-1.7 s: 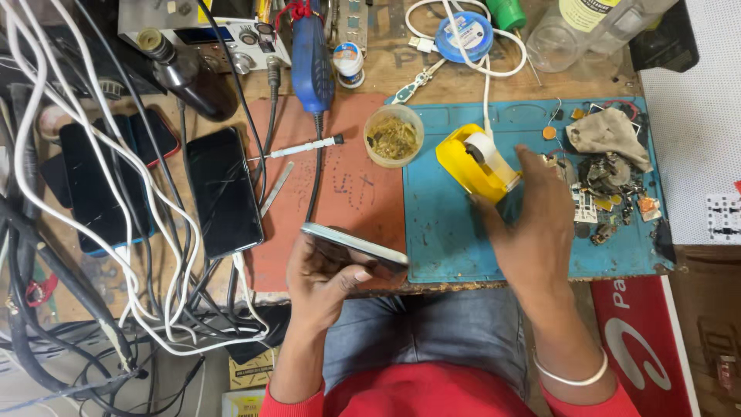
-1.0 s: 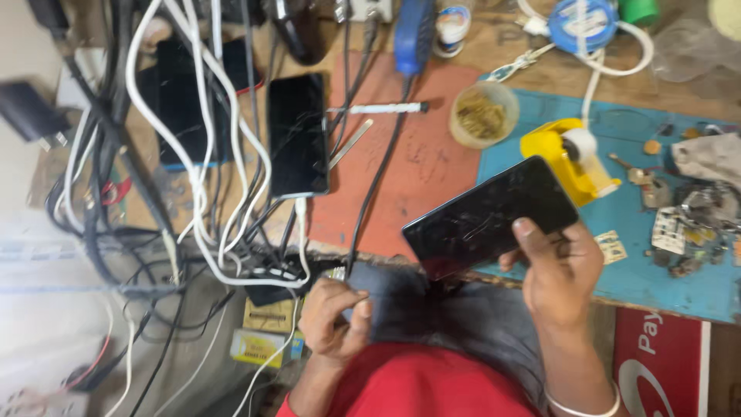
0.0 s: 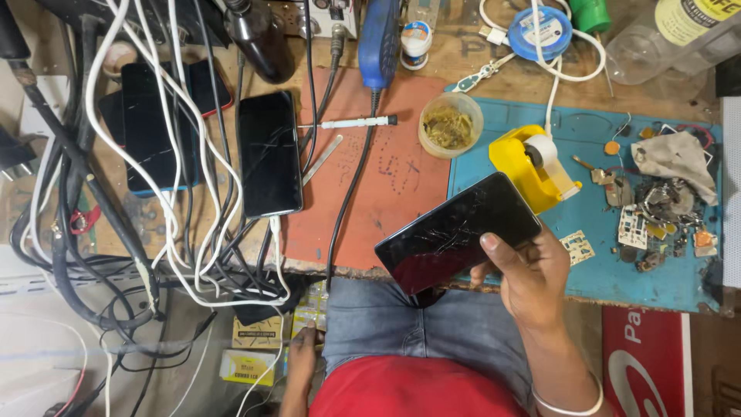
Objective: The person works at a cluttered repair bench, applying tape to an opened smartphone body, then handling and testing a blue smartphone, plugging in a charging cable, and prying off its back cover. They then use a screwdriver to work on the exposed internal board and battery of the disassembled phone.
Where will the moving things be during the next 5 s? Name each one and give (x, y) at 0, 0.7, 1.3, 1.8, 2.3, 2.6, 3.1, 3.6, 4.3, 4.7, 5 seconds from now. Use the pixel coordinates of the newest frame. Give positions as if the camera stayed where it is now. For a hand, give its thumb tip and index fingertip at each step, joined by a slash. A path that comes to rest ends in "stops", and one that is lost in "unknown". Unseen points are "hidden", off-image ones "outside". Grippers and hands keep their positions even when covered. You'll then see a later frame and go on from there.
smartphone with cracked screen: (459, 234) (429, 255) (435, 219) (429, 216) (408, 203) (406, 204) (395, 201) (403, 205) (396, 203) (392, 209) (357, 208)
blue-grey string with ejector pin: (70, 351) (210, 304) (209, 295) (212, 286) (240, 281) (244, 282) (233, 286) (228, 286) (233, 287) (232, 287) (203, 276)
left hand: (314, 313)/(325, 329) (412, 264)/(435, 254) (393, 220)/(424, 245) (392, 220)/(421, 210) (375, 200)/(399, 188) (374, 200)/(401, 192) (372, 204)/(388, 193) (379, 210)/(394, 199) (380, 214)/(393, 200) (379, 222)/(393, 208) (348, 222)/(353, 212)
right hand: (491, 239)/(495, 218) (459, 288)/(478, 270) (443, 293)/(435, 280) (482, 269)/(483, 257) (497, 278)/(500, 261) (500, 270)/(504, 262) (496, 267)/(501, 255) (496, 268)/(503, 259) (491, 259)/(495, 252) (486, 265)/(483, 254) (448, 332)/(451, 301)

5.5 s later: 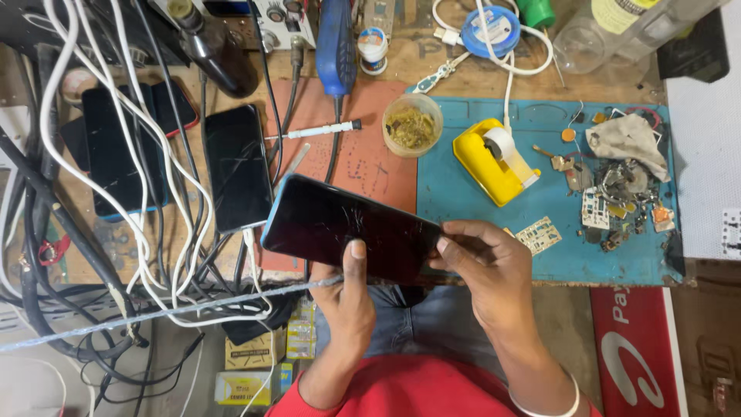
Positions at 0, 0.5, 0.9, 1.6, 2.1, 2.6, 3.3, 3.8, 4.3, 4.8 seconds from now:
smartphone with cracked screen: (351, 229) (349, 227) (336, 224) (367, 216) (358, 215) (372, 209) (381, 213) (385, 215) (405, 224) (428, 231)
blue-grey string with ejector pin: (168, 312) (172, 302) (168, 304) (161, 300) (110, 346) stops
left hand: (357, 246)/(359, 239) (350, 241)/(359, 242) (331, 239)/(339, 232) (329, 295)/(348, 286) (298, 341)/(290, 329) (408, 229)/(329, 170) (421, 234)/(344, 161) (419, 240)/(350, 165) (428, 252)/(375, 172) (431, 284)/(398, 185)
right hand: (445, 242)/(445, 227) (446, 235)/(439, 223) (469, 216)/(475, 199) (430, 272)/(429, 240) (409, 271)/(414, 241) (424, 265)/(417, 240) (429, 265)/(426, 242) (425, 269)/(432, 222) (445, 214)/(471, 161) (494, 227)/(486, 200)

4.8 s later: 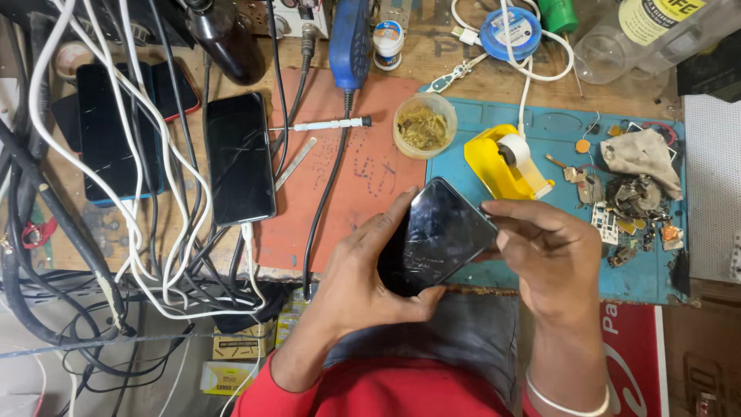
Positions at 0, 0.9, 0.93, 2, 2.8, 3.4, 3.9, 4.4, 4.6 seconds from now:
smartphone with cracked screen: (434, 237) (423, 267) (421, 265) (390, 210) (476, 258) (464, 236) (431, 221) (429, 218) (434, 219)
left hand: (435, 292)/(408, 188) (400, 312)/(424, 206) (397, 311)/(422, 205) (409, 256)/(368, 176) (445, 248)/(454, 227) (416, 215)/(430, 186) (375, 232)/(375, 219) (370, 242)/(381, 206) (374, 241)/(387, 210)
right hand: (502, 237)/(495, 208) (488, 268)/(469, 247) (489, 271)/(468, 249) (465, 266)/(460, 247) (522, 225)/(534, 181) (488, 207)/(515, 152) (381, 268)/(482, 156) (377, 260)/(449, 184) (375, 263)/(454, 182)

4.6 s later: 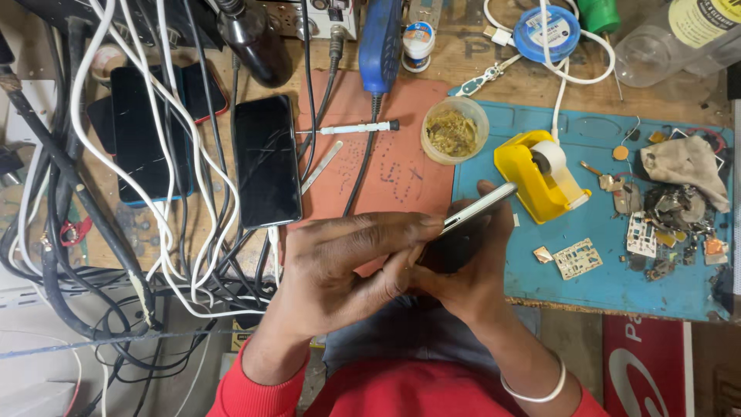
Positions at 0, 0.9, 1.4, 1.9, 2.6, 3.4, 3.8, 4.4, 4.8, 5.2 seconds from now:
smartphone with cracked screen: (465, 229) (449, 238) (403, 251) (417, 262) (411, 237) (413, 185) (421, 183) (403, 184) (391, 200) (382, 198)
light blue phone back cover: hidden hidden hidden hidden hidden hidden hidden (414, 181) (417, 174) (430, 164)
left hand: (406, 253)/(421, 222) (421, 238)/(447, 202) (362, 229)/(392, 208) (365, 268)/(384, 241) (470, 201)/(469, 148) (456, 206)/(361, 123) (465, 206)/(375, 112) (409, 179)/(363, 118) (385, 191)/(394, 128) (351, 194)/(404, 156)
right hand: (399, 269)/(485, 190) (390, 269)/(452, 199) (421, 262)/(460, 211) (447, 252)/(457, 223) (442, 256)/(493, 199) (470, 236)/(470, 216) (472, 234)/(477, 213) (460, 266)/(460, 229) (467, 249)/(467, 225) (483, 233)/(488, 207)

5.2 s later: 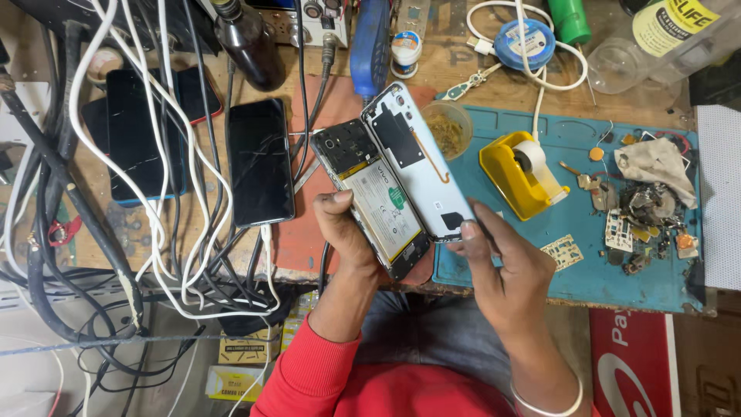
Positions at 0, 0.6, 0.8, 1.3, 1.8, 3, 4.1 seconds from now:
smartphone with cracked screen: (373, 197) (387, 200) (391, 198) (406, 232) (391, 234) (392, 235) (398, 233)
light blue phone back cover: (418, 162) (453, 121) stops
white precision screwdriver: (339, 131) (339, 131) (339, 131) (339, 131) (339, 131) (339, 131) (386, 218)
black cord of blue hot-air tool: (324, 257) (324, 257) (324, 257) (324, 257) (335, 171) (326, 172) (326, 172)
black motherboard cover plate: (344, 146) (359, 148) (361, 148) (363, 197) (347, 218) (345, 240) (345, 240)
left hand: (342, 193)/(393, 157) (343, 196)/(384, 159) (348, 198)/(389, 165) (372, 244)/(382, 215) (290, 224)/(287, 218) (378, 272)/(323, 187) (385, 266)/(321, 184)
right hand: (470, 228)/(474, 203) (494, 168)/(506, 142) (488, 193)/(520, 162) (422, 289)/(453, 222) (415, 279)/(431, 213) (378, 118)/(371, 102) (409, 212)/(428, 197)

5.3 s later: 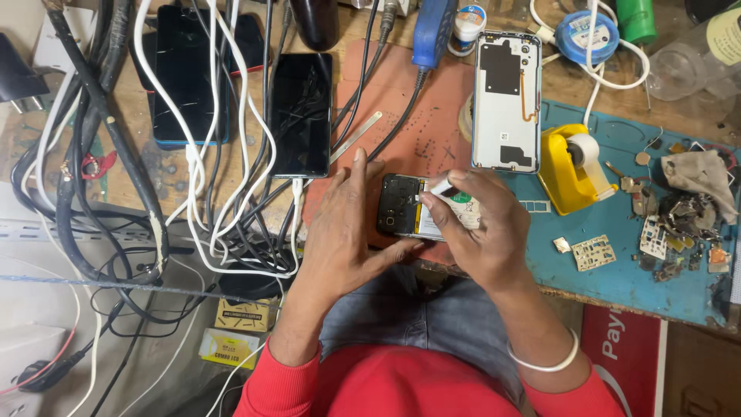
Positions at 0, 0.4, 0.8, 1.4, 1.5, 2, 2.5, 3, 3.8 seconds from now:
white precision screwdriver: (441, 186) (431, 188) (432, 187) (434, 184) (445, 174) (442, 179) (447, 176) (457, 175) (493, 159)
left hand: (416, 245)/(356, 149) (415, 241)/(374, 156) (417, 242)/(383, 162) (424, 237)/(381, 165) (426, 232)/(374, 168) (424, 223)/(374, 163) (421, 225)/(381, 169) (419, 225)/(382, 173) (415, 223)/(375, 172)
right hand: (429, 199)/(458, 170) (416, 197)/(450, 173) (415, 205)/(452, 173) (423, 200)/(458, 166) (427, 191)/(463, 156) (436, 194)/(465, 160) (440, 193)/(473, 154) (438, 194)/(483, 153) (471, 175)/(546, 138)

